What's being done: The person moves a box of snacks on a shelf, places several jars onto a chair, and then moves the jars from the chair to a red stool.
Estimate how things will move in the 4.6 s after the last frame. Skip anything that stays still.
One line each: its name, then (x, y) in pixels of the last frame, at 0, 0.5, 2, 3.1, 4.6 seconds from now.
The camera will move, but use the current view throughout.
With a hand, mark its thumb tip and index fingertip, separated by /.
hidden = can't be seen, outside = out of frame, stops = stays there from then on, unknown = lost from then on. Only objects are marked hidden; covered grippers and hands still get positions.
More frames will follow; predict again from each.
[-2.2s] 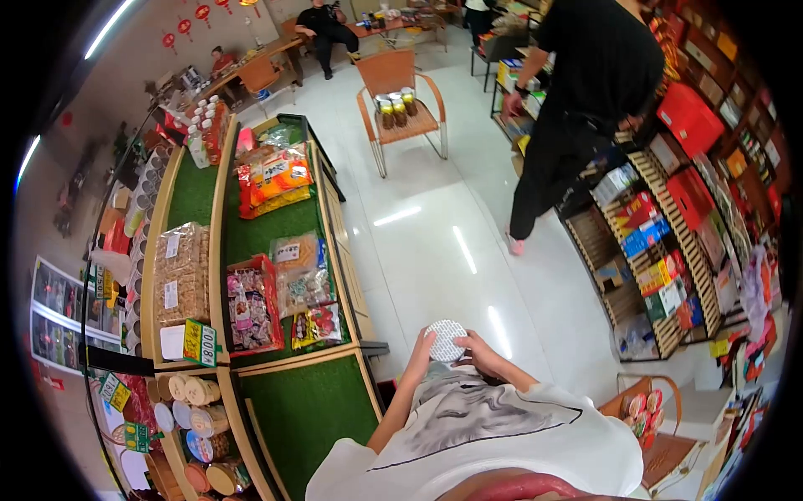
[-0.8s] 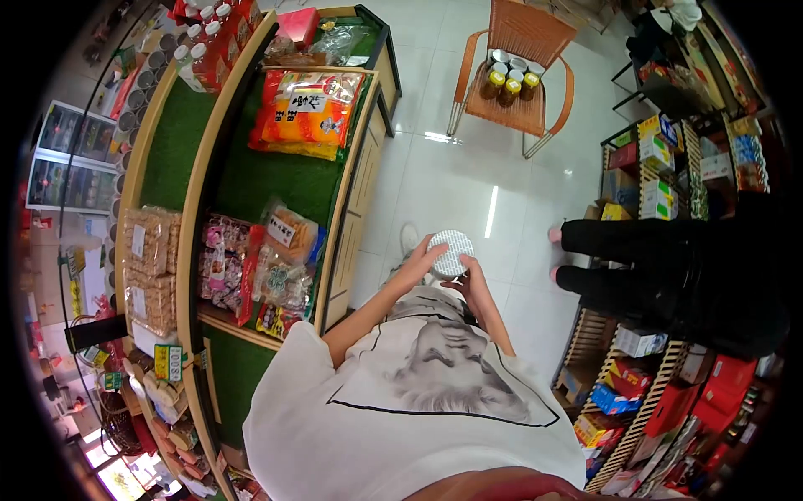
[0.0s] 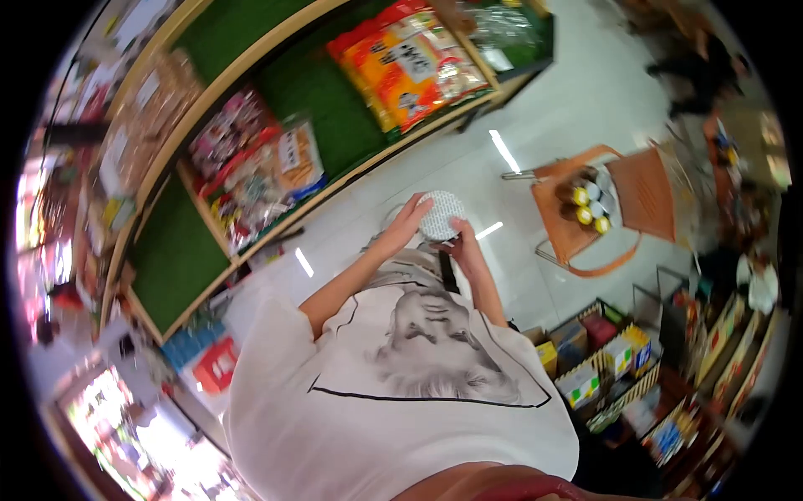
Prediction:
jar with patterned white lid: (439, 215) (386, 225) (201, 390) (192, 402) hidden
left hand: (430, 201)/(435, 197) (371, 231)/(369, 219) (199, 399)/(206, 393) (192, 406)/(197, 404) (159, 374)/(158, 369)
right hand: (457, 219)/(446, 214) (397, 219)/(391, 219) (195, 390)/(202, 381) (187, 403)/(189, 394) (143, 347)/(145, 341)

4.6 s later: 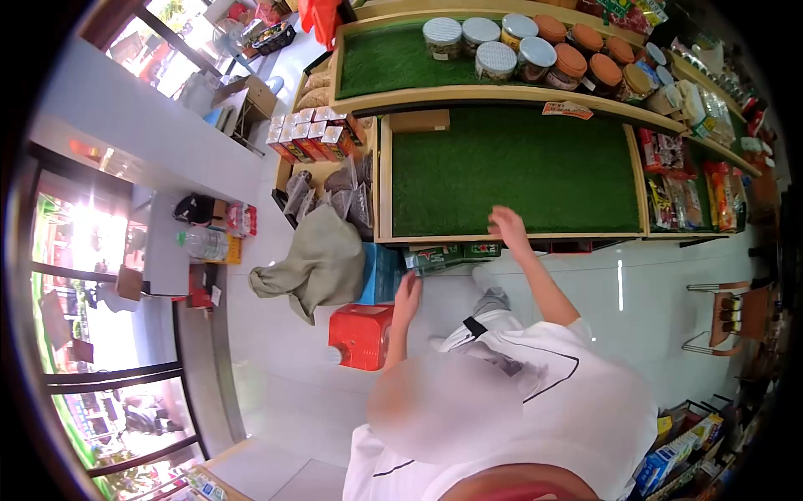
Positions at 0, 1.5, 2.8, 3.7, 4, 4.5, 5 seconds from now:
jar with patterned white lid: (494, 63) (468, 236) (356, 343) (333, 327) stops
left hand: (419, 282)/(414, 272) (460, 237)/(451, 237) (353, 349)/(355, 349) (330, 342)/(331, 338) (367, 351)/(375, 350) (420, 197)/(421, 185) (437, 30)/(425, 33)
right hand: (495, 213)/(493, 208) (477, 225)/(466, 218) (348, 343)/(353, 327) (341, 335)/(341, 329) (406, 323)/(406, 315) (482, 157)/(478, 149) (444, 57)/(467, 41)

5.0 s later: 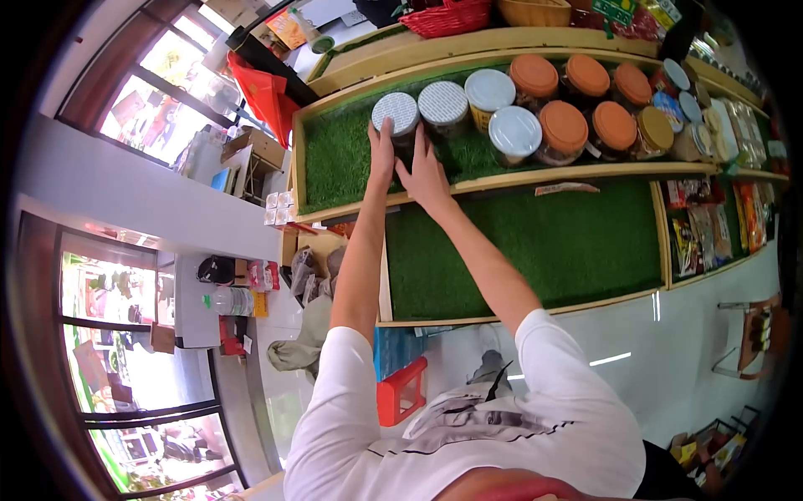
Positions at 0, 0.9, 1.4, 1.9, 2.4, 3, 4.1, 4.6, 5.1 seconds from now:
jar with patterned white lid: (395, 118) (332, 417) (372, 425) stops
jar with patterned white lid: (444, 108) (444, 108) (444, 108) (444, 108) (444, 108) (442, 108) (371, 417) (368, 404) (372, 403)
left hand: (385, 118)/(379, 116) (319, 427)/(312, 417) (364, 430)/(370, 428) (372, 422)/(373, 425) (416, 332)/(427, 319) (425, 106)/(435, 106) (363, 419)/(370, 416) (365, 405)/(369, 405) (397, 424)/(399, 418)
right hand: (397, 160)/(424, 126) (331, 428)/(329, 401) (364, 430)/(366, 417) (367, 419)/(373, 408) (418, 323)/(408, 303) (436, 136)/(470, 119) (369, 415)/(373, 402) (367, 405)/(367, 394) (395, 430)/(395, 420)

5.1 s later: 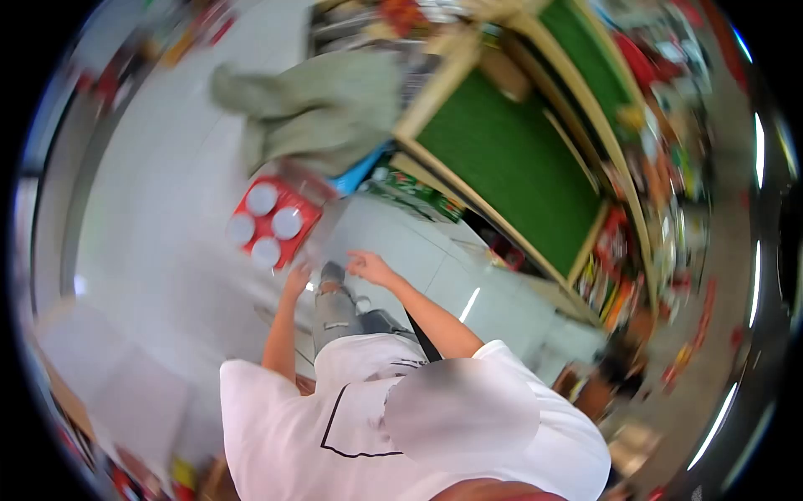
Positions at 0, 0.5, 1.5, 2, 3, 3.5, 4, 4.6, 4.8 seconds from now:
clear jar with pale blue lid and green label: (640, 140) (640, 140) (640, 140) (644, 140) (593, 205) (470, 271) (353, 288) (236, 233) (222, 228)
left hand: (309, 267)/(309, 261) (386, 287)/(374, 281) (589, 175)/(583, 165) (657, 150)/(651, 134) (586, 209)/(566, 193) (458, 278)/(432, 268) (350, 294)/(330, 291) (239, 240)/(234, 240) (224, 232)/(218, 231)
right hand: (350, 268)/(347, 254) (489, 395)/(484, 391) (608, 213)/(592, 206) (652, 154)/(653, 154) (602, 206)/(599, 179) (472, 275)/(456, 244) (371, 292)/(341, 263) (248, 244)/(241, 219) (234, 238)/(232, 216)

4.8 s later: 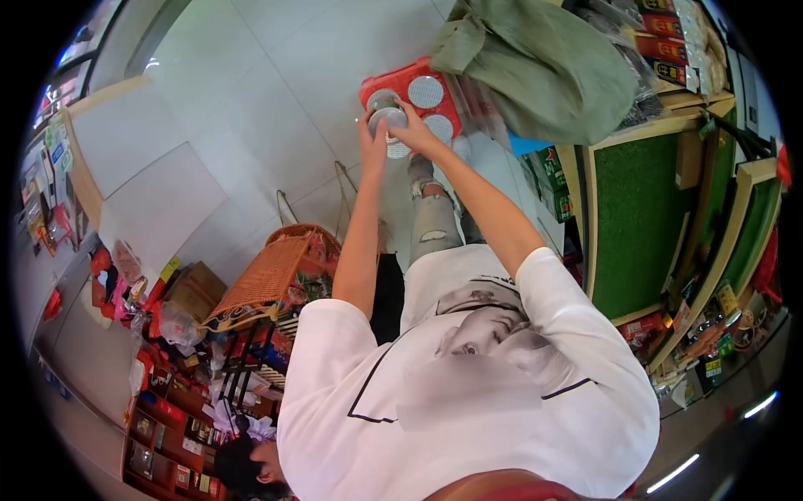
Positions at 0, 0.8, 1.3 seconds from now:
clear jar with pale blue lid and green label: (388, 119) (395, 112) (518, 243)
left hand: (383, 119)/(373, 109) (370, 115)/(362, 103) (608, 189)/(611, 164)
right hand: (389, 129)/(395, 100) (389, 128)/(398, 99) (610, 263)/(610, 247)

